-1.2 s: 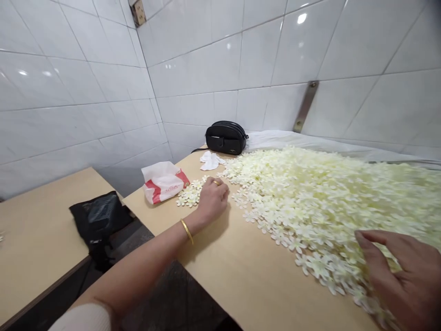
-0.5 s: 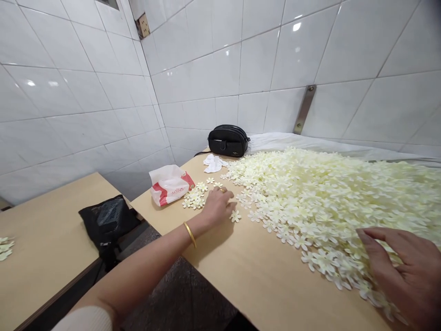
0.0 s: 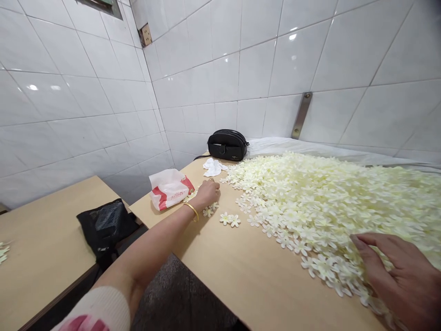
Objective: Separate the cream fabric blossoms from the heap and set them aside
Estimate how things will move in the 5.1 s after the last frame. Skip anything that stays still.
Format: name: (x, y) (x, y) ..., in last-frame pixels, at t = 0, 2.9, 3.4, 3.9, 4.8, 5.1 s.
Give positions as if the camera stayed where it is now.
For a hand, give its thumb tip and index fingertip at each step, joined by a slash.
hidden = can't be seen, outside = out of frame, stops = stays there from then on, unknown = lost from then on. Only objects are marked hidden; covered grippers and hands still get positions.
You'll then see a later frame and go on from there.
cream fabric blossom: hidden hidden (241, 235) (242, 234) (242, 234) (256, 248)
cream fabric blossom: hidden hidden hidden hidden (232, 214) (221, 213)
left hand: (221, 192)/(219, 188) (234, 203)/(229, 202) (237, 228)/(231, 222) (214, 211)/(212, 207) (230, 212)/(237, 213) (254, 238)/(261, 244)

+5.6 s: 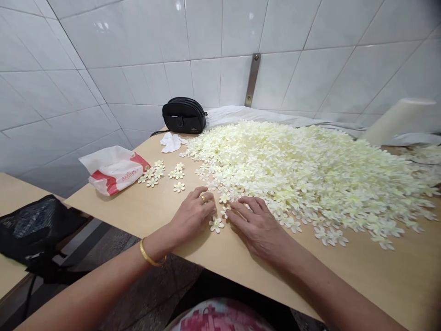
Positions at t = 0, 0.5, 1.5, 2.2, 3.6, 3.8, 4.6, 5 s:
cream layered fabric blossom: (217, 224) (238, 234) (260, 243) (263, 246) (258, 248) (264, 237) (271, 183) (273, 186)
left hand: (214, 210)/(216, 215) (217, 213)/(224, 209) (263, 276)/(274, 260) (271, 274)/(274, 274) (257, 252)/(257, 253) (261, 241)/(262, 243) (270, 181)/(267, 187) (273, 190)/(269, 190)
right hand: (241, 224)/(228, 216) (249, 236)/(244, 242) (279, 282)/(256, 245) (286, 264)/(265, 242) (268, 244)/(261, 244) (268, 238)/(266, 242) (276, 184)/(274, 182) (277, 188)/(275, 186)

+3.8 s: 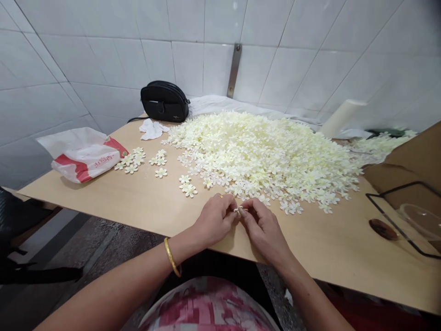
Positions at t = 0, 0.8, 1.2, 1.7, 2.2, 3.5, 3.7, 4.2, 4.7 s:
cream layered fabric blossom: (239, 210) (245, 163) (247, 165) (238, 161) (246, 163) (245, 168) stops
left hand: (237, 213)/(237, 215) (245, 161)/(243, 167) (247, 169)/(245, 169) (242, 163)/(237, 164) (246, 170)/(244, 170) (244, 160)/(245, 173) (245, 165)/(242, 170) (245, 164)/(240, 175) (244, 161)/(241, 173)
right hand: (242, 210)/(241, 214) (250, 163)/(248, 163) (250, 167)/(249, 165) (248, 171)/(239, 162) (251, 166)/(244, 161) (248, 170)/(244, 173) (244, 173)/(239, 163) (245, 178)/(240, 159) (240, 176)/(236, 161)

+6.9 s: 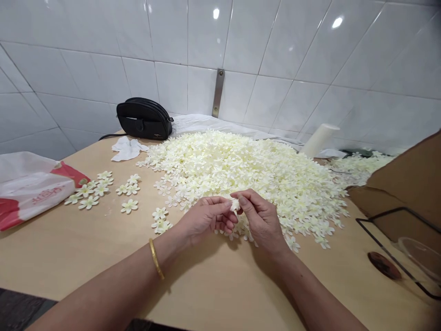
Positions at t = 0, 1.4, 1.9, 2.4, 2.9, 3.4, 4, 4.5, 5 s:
cream layered fabric blossom: (235, 205) (243, 203) (239, 212) (232, 201) (233, 210) (230, 210) (229, 203) (232, 208) (228, 199)
left hand: (233, 202)/(234, 209) (238, 212)/(244, 199) (241, 215)/(248, 206) (231, 200)/(232, 201) (234, 209)/(232, 204) (232, 209)/(230, 207) (229, 206)/(227, 206) (233, 210)/(228, 211) (226, 198)/(222, 199)
right hand: (241, 198)/(233, 198) (249, 190)/(237, 205) (244, 192)/(224, 197) (235, 204)/(229, 200) (235, 204)/(235, 214) (235, 209)/(229, 211) (236, 204)/(234, 204) (238, 210)/(234, 215) (240, 204)/(231, 203)

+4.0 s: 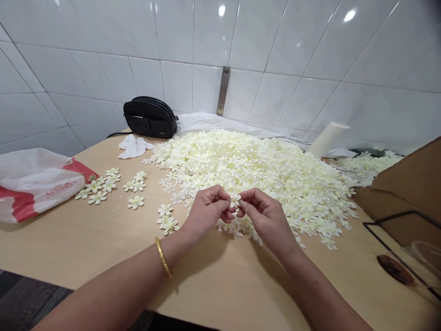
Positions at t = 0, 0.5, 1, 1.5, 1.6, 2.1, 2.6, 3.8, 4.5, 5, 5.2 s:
left hand: (234, 204)/(232, 203) (238, 208)/(234, 209) (231, 196)/(227, 197) (234, 195)/(231, 204) (235, 197)/(233, 207) (242, 206)/(237, 207) (240, 204)/(234, 207) (233, 203)/(232, 211) (226, 189)/(226, 194) (225, 195)/(222, 197) (231, 204)/(229, 199)
right hand: (242, 202)/(239, 202) (244, 208)/(239, 213) (245, 202)/(236, 201) (241, 204)/(230, 199) (242, 202)/(233, 198) (245, 206)/(234, 207) (245, 206)/(237, 211) (238, 205)/(228, 209) (262, 189)/(262, 195) (253, 200)/(249, 205) (251, 207)/(241, 206)

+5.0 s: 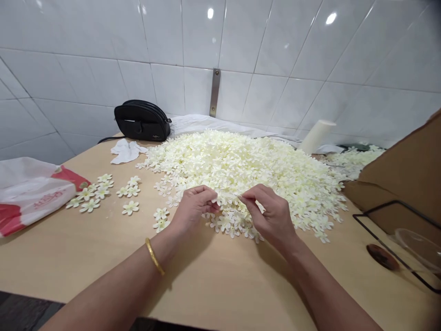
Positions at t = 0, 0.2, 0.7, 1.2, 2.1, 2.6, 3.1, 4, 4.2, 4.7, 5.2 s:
cream layered fabric blossom: (224, 200) (228, 206) (225, 207) (232, 204) (223, 213) (224, 216) (224, 216) (223, 213) (222, 214) (218, 207) (217, 208)
left hand: (219, 196)/(216, 199) (225, 205)/(222, 200) (228, 200)/(228, 195) (236, 207)/(233, 203) (229, 198)/(223, 207) (233, 204)/(229, 207) (234, 202)/(230, 208) (231, 206)/(224, 210) (231, 202)/(223, 208) (224, 199)/(218, 203) (224, 198)/(219, 201)
right hand: (246, 200)/(243, 204) (244, 207)/(235, 206) (239, 206)/(229, 203) (239, 199)/(239, 208) (235, 206)/(226, 206) (240, 207)/(232, 211) (238, 204)/(234, 213) (243, 199)/(240, 208) (238, 204)/(232, 206) (249, 199)/(240, 199) (240, 211)/(237, 213)

